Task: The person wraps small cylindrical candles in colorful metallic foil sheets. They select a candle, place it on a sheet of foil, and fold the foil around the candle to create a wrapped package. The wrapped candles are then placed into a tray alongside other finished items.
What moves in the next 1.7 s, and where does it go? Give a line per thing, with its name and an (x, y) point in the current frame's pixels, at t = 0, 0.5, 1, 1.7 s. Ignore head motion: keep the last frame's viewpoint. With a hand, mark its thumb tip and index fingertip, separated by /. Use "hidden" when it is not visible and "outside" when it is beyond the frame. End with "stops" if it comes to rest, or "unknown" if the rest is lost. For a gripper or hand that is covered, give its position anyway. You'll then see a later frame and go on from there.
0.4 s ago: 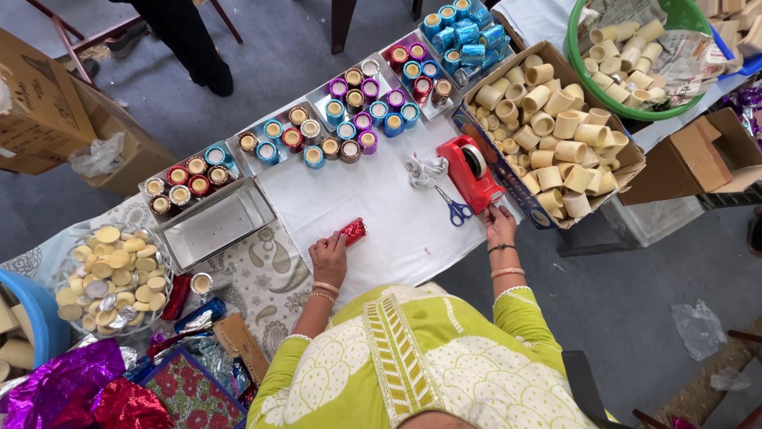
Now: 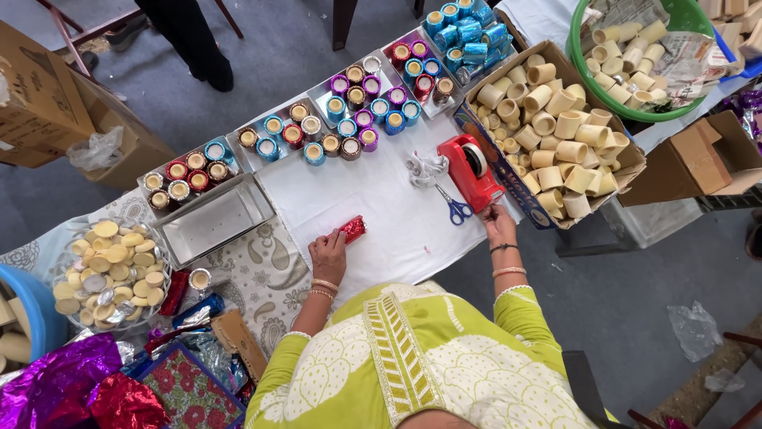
right hand: (493, 203)/(494, 202) (492, 201)/(500, 201) (494, 198)/(502, 199) (503, 185)/(506, 180)

